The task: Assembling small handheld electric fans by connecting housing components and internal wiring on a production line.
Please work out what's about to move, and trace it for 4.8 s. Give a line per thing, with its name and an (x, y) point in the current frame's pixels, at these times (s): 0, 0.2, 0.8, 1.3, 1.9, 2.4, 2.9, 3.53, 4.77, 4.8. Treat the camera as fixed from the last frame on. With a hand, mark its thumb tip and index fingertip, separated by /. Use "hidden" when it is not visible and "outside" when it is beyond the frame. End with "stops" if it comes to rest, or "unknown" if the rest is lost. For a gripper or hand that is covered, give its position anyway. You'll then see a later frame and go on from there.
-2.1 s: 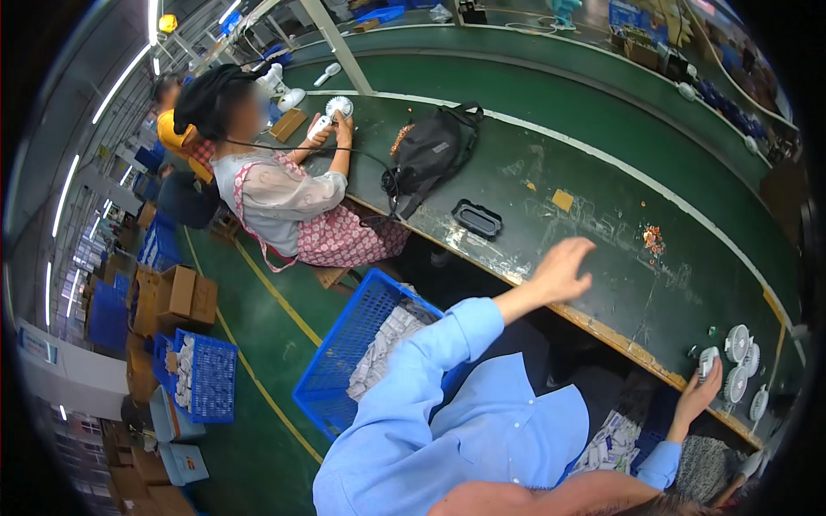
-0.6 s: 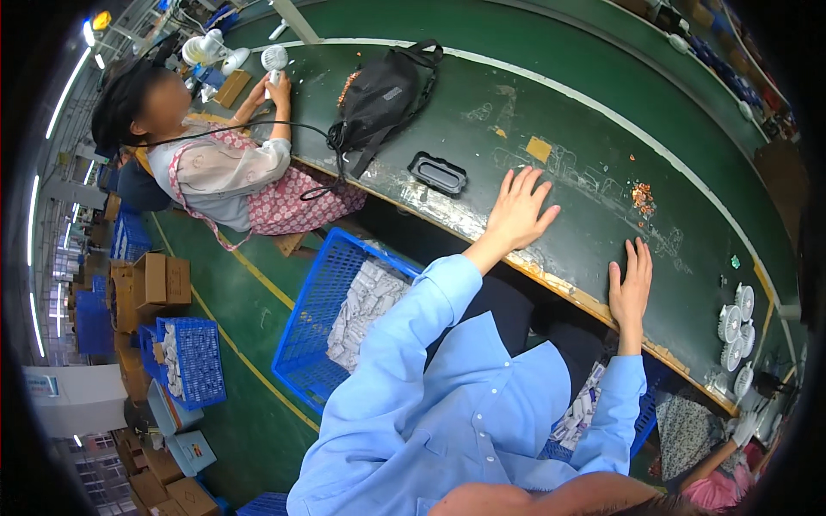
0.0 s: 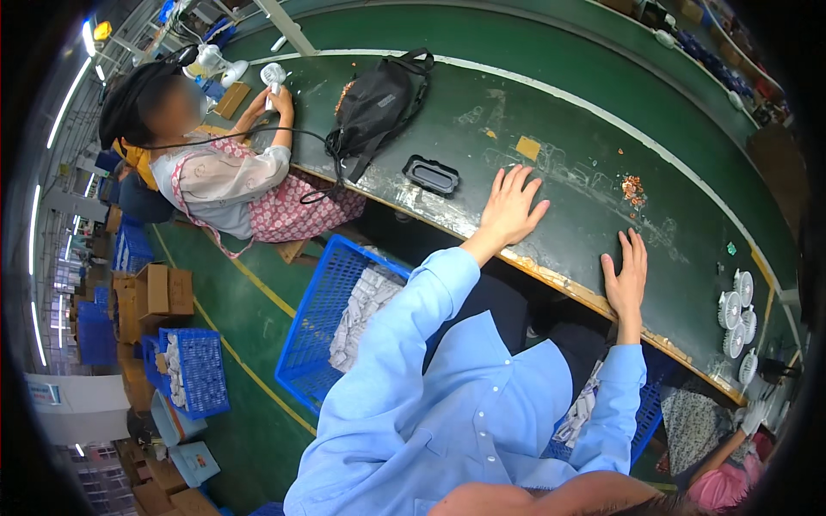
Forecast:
white fan head with wired circuit board: (272, 74) (272, 74) (272, 74) (272, 74) (272, 74) (527, 128) (593, 332) (521, 305) hidden hidden
white and purple battery pack: hidden hidden (276, 86) (276, 86) (276, 86) (499, 111) (652, 353) (535, 392) stops
left hand: (546, 204)/(538, 179) (547, 192)/(537, 169) (543, 180)/(526, 150) (544, 178)/(528, 151) (551, 188)/(557, 168) (556, 152)/(533, 112) (615, 394)/(649, 328) (522, 273)/(544, 285) (570, 382)/(582, 380) (568, 382)/(580, 379)
right hand: (609, 257)/(623, 233) (610, 256)/(624, 234) (611, 260)/(623, 238) (613, 260)/(623, 239) (610, 255)/(621, 236) (603, 250)/(616, 232) (615, 340)/(650, 330) (565, 387)/(556, 380) (573, 378)/(560, 385) (571, 378)/(558, 386)

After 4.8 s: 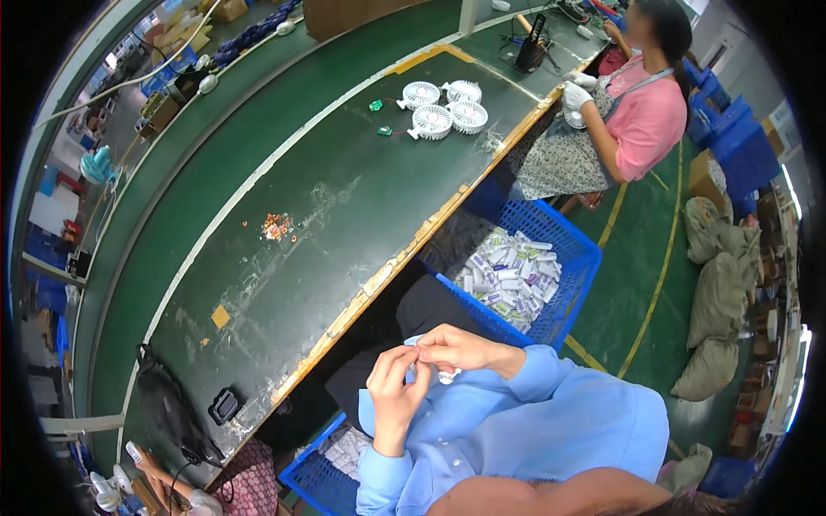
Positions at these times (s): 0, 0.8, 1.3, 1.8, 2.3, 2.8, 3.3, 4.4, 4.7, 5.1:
white fan head with wired circuit board: hidden hidden (319, 419) (363, 264) (398, 166) (412, 149) stops
white fan head with wired circuit board: hidden (133, 437) (133, 437) (133, 437) (133, 437) (219, 315) (215, 352) (386, 395) (443, 329) (389, 363)
white and purple battery pack: (448, 375) (481, 383) hidden hidden hidden hidden hidden hidden hidden hidden
white and purple battery pack: hidden hidden (208, 279) (208, 279) (208, 279) (208, 279) (276, 287) (417, 336) (441, 386) (449, 381)
left hand: (420, 360)/(417, 352) (467, 356)/(466, 346) (399, 352)/(397, 344) (408, 346)/(400, 332) (273, 338)/(236, 333) (244, 303)/(208, 304) (224, 355)/(187, 309) (380, 417)/(360, 373) (419, 383)/(413, 362) (426, 375)/(423, 360)
right hand: (418, 355)/(423, 369) (493, 328)/(492, 330) (499, 260)/(494, 251) (418, 335)/(407, 312) (405, 190)/(403, 165) (429, 164)/(447, 137) (407, 218)/(430, 175) (426, 336)/(423, 336) (423, 369)/(430, 381) (429, 374)/(434, 385)

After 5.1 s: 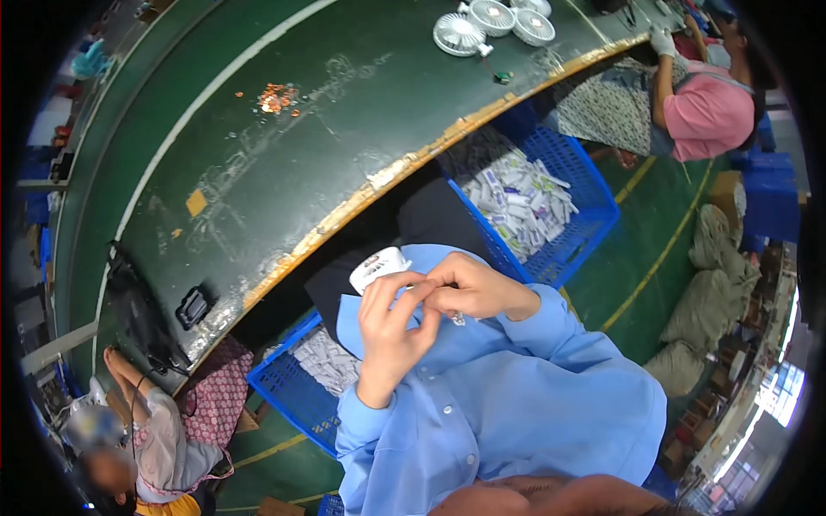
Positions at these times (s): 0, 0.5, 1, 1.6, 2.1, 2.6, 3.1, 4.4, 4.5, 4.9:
white fan head with wired circuit board: (379, 270) (391, 290) (420, 274) (422, 269) (444, 296) (344, 252) (399, 251) (386, 135) (377, 153) (380, 196)
white and purple battery pack: (456, 316) (459, 334) (480, 338) (469, 337) (483, 338) (527, 253) hidden hidden hidden hidden
left hand: (428, 301)/(431, 285) (423, 312)/(425, 304) (447, 314)/(442, 302) (448, 314)/(407, 297) (446, 320)/(425, 303) (358, 285)/(300, 271) (402, 276)/(354, 247) (315, 220)/(291, 202) (337, 208)/(311, 179) (343, 226)/(331, 202)
right hand: (433, 301)/(435, 315) (426, 323)/(447, 332) (448, 320)/(477, 337) (444, 326)/(472, 329) (453, 331)/(486, 340) (515, 229)/(516, 238) (450, 286)/(443, 210) (396, 165)/(382, 109) (391, 183)/(369, 131) (399, 228)/(372, 176)

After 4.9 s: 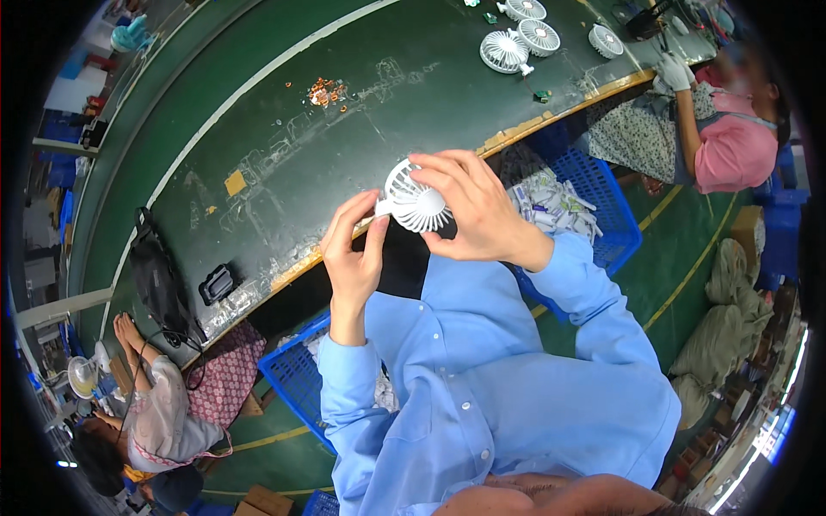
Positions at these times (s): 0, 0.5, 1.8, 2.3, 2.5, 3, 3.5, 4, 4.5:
white fan head with wired circuit board: (419, 196) (420, 220) (518, 38) stops
left hand: (383, 218)/(374, 195) (380, 248)/(367, 228) (308, 221)/(288, 210) (305, 220)/(288, 210) (306, 220)/(288, 210) (308, 220)/(291, 209) (304, 223)/(286, 214) (301, 225)/(292, 221) (300, 225)/(292, 221)
right hand: (436, 226)/(419, 173) (441, 255)/(422, 202) (472, 56)/(475, 36) (394, 125)/(394, 101) (395, 124)/(396, 100) stops

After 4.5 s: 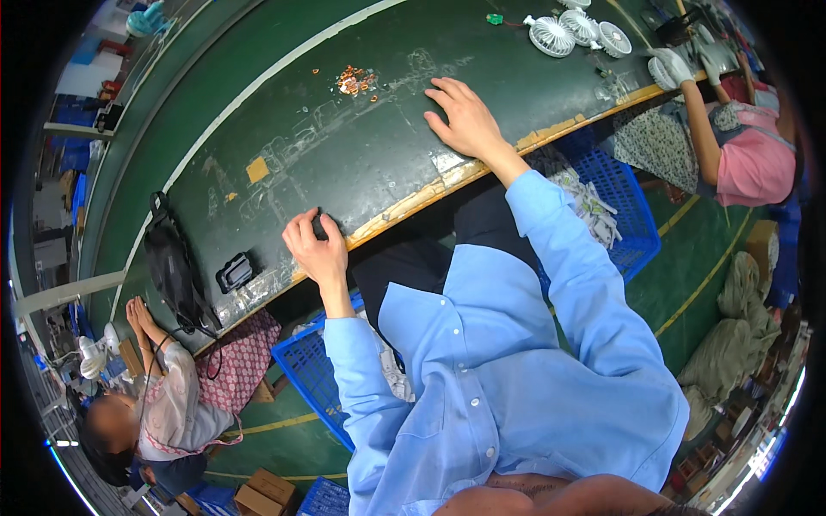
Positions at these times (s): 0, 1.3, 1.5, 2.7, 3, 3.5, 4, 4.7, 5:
left hand: (323, 217)/(315, 212) (317, 214)/(305, 205) (316, 211)/(305, 202) (309, 173)/(301, 179) (342, 155)/(330, 164) (368, 134)/(354, 146) (353, 123)/(347, 114) (311, 168)/(289, 160) (311, 167)/(282, 161)

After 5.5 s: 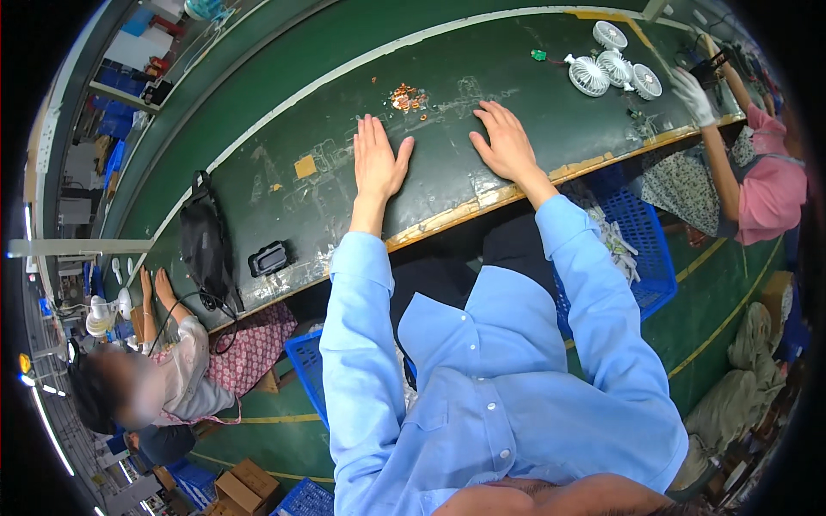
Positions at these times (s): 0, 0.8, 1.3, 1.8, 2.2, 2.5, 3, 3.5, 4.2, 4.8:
round white fan grille: hidden hidden hidden hidden hidden hidden hidden (162, 244) (162, 244) (276, 174)
left hand: (408, 141)/(369, 120) (371, 127)/(344, 108) (375, 129)/(340, 113) (375, 136)/(341, 117) (357, 165)/(325, 149) (356, 166)/(325, 150) (357, 165)/(327, 149) (357, 165)/(328, 149) (348, 166)/(315, 154) (291, 170)/(272, 177)

